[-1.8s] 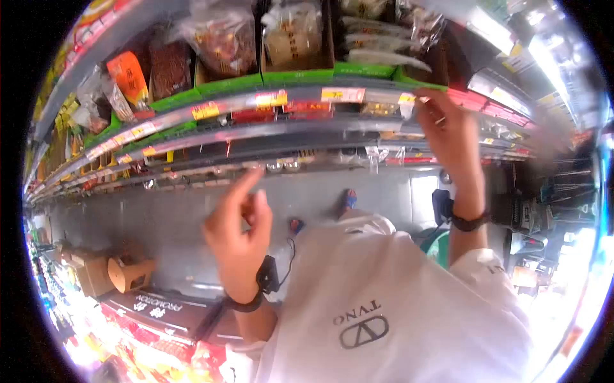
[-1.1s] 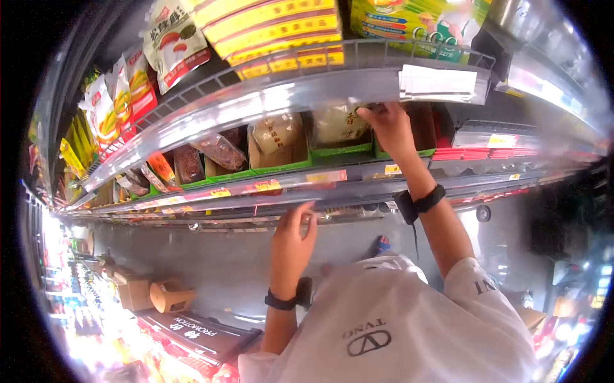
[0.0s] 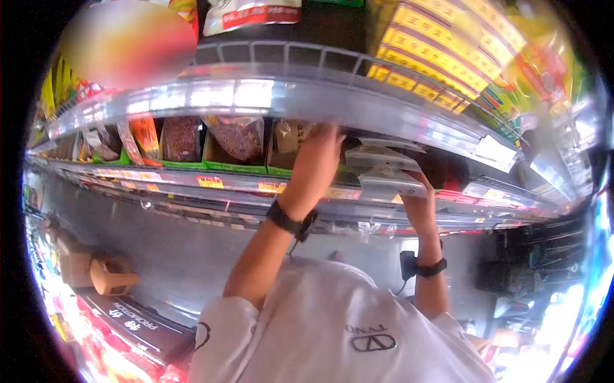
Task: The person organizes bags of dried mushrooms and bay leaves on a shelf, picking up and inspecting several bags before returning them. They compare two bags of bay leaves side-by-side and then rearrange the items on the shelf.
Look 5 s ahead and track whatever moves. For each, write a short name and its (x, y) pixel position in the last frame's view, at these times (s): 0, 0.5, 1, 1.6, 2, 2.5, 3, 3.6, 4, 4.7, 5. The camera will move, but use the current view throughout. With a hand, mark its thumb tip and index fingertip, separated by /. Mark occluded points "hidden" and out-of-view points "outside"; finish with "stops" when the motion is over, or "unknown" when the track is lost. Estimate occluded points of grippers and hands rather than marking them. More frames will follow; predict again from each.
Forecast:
bunch of clear bay leaf bags: (382, 169) (384, 166) (375, 165) (376, 173) (379, 173) (376, 169) (376, 165) (378, 150) (377, 150) (383, 150) (378, 154)
left hand: (342, 136)/(339, 125) (353, 108)/(354, 102) (340, 116)/(334, 106) (340, 121)/(337, 117) (350, 133)/(339, 127) (367, 154)/(354, 141) (366, 139)/(344, 120) (361, 148)/(345, 133) (364, 148)/(346, 144) (388, 178)/(385, 169) (381, 180)/(378, 174)
right hand: (397, 191)/(402, 174) (396, 188)/(402, 171) (398, 187)/(405, 171) (400, 195)/(405, 172) (401, 196)/(406, 172) (398, 197)/(404, 173) (401, 190)/(412, 171) (413, 154)/(417, 150) (413, 153)/(417, 147) (431, 182)/(433, 176) (425, 150)/(436, 138)

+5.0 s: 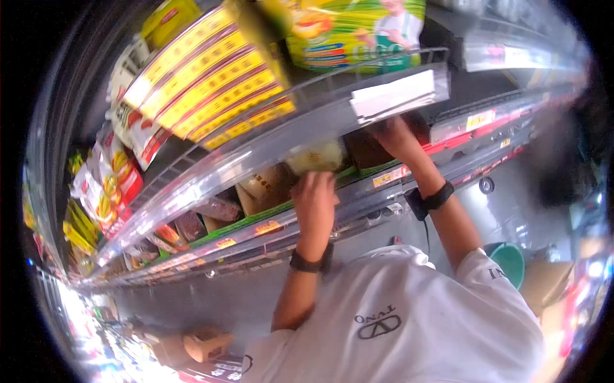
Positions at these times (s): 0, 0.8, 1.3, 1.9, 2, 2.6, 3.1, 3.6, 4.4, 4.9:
clear bag of dried mushrooms: hidden hidden hidden (392, 131) (389, 132) hidden hidden (383, 137) (360, 178) (361, 193)
left hand: (333, 182)/(328, 177) (330, 199)/(327, 186) (330, 198)/(325, 186) (329, 194)/(327, 184) (331, 191)/(329, 184) (354, 183)/(358, 167) (341, 184)/(339, 161) (349, 181)/(346, 167) (346, 183)/(327, 160) (360, 217)/(339, 194)
right hand: (369, 125)/(374, 104) (376, 107)/(374, 94) (372, 108)/(372, 94) (372, 138)/(391, 118) (376, 141)/(396, 120) (355, 131)/(376, 97) (360, 116)/(371, 96) (379, 148)/(392, 128) (419, 192)/(421, 190) (404, 193)/(410, 188)

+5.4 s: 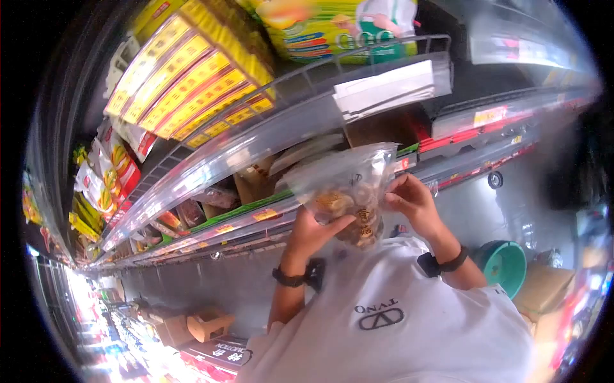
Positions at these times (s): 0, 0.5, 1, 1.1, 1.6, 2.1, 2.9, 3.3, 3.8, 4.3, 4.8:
clear bag of dried mushrooms: (347, 196) (336, 215) (272, 223) (262, 199) (249, 180) (259, 182) (257, 176) stops
left hand: (354, 220)/(341, 193) (323, 233)/(316, 209) (246, 243)/(229, 226) (230, 241)/(219, 229) (232, 243)/(228, 231) (236, 240)/(234, 229) (306, 207)/(305, 195) (312, 216)/(309, 201) (271, 236)/(267, 223) (261, 240)/(259, 228) (272, 239)/(271, 227)
right hand: (388, 198)/(391, 189) (353, 239)/(348, 205) (276, 223)/(260, 207) (270, 209)/(263, 188) (242, 186)/(249, 171) (253, 172)/(260, 150) (384, 154)/(383, 155) (388, 109)/(391, 101) (389, 105)/(388, 95) (379, 110)/(372, 96) (369, 104)/(371, 92)

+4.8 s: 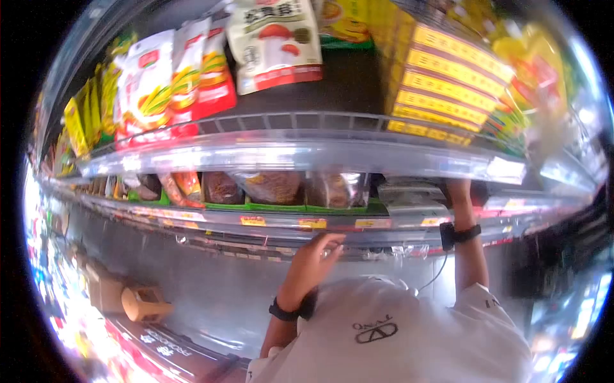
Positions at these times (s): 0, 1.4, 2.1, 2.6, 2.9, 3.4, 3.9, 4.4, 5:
clear bag of dried mushrooms: hidden (500, 253) (389, 271) (335, 239) (338, 231) (341, 235) (336, 246) (343, 251) (329, 243)
left hand: (341, 250)/(341, 238) (421, 256)/(427, 233) (380, 274)/(372, 245) (331, 263)/(324, 256) (338, 275)/(329, 259) (342, 273)/(335, 255) (328, 259)/(319, 245) (324, 255)/(324, 256) (307, 244)/(308, 243)
right hand: (447, 167)/(451, 158) (506, 262)/(506, 254) (428, 269)/(421, 260) (362, 270)/(361, 259) (365, 262)/(364, 256) (365, 253)/(363, 243) (361, 253)/(356, 246) (365, 250)/(361, 242) (358, 280)/(353, 253)

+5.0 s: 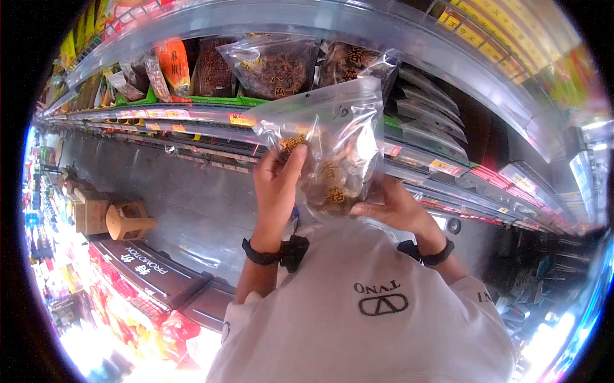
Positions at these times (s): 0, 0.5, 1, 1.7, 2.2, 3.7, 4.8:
clear bag of dried mushrooms: (328, 151) (340, 143) (328, 151) (321, 143) (307, 136) (282, 140) (416, 257)
left hand: (301, 147)/(302, 147) (329, 169)/(320, 152) (322, 158)/(313, 139) (311, 149)/(303, 128) (277, 143)/(276, 130) (288, 218)/(284, 172) (390, 317)/(393, 284)
right hand: (355, 205)/(355, 171) (366, 197)/(366, 186) (357, 205)/(351, 184) (360, 210)/(354, 178) (359, 205)/(358, 167) (331, 178)/(337, 147) (434, 300)/(419, 262)

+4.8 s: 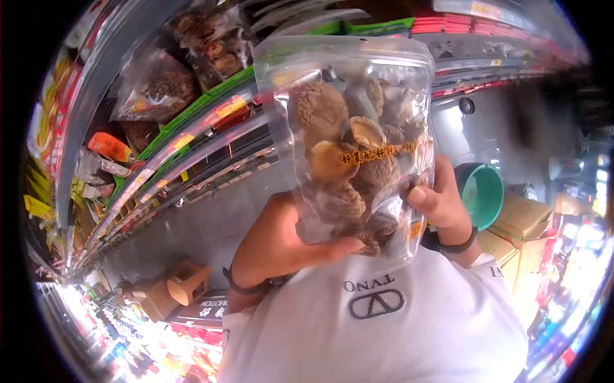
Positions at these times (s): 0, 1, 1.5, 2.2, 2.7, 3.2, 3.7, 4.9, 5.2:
clear bag of dried mushrooms: (353, 151) (433, 194) (410, 186) (391, 181) (399, 187) (400, 178) (407, 180) (437, 173) (441, 174)
left hand: (357, 245)/(347, 199) (426, 235)/(406, 248) (416, 217)/(399, 235) (389, 194)/(372, 238) (385, 190)/(362, 235) (380, 213)/(364, 185) (397, 259)/(378, 185) (419, 240)/(402, 181) (435, 224)/(416, 179)
right hand: (410, 196)/(383, 155) (468, 224)/(430, 192) (435, 222)/(402, 186) (416, 216)/(382, 185) (436, 187)/(399, 181) (432, 179)/(411, 179) (439, 181)/(419, 173) (445, 237)/(436, 212) (443, 238)/(433, 213)

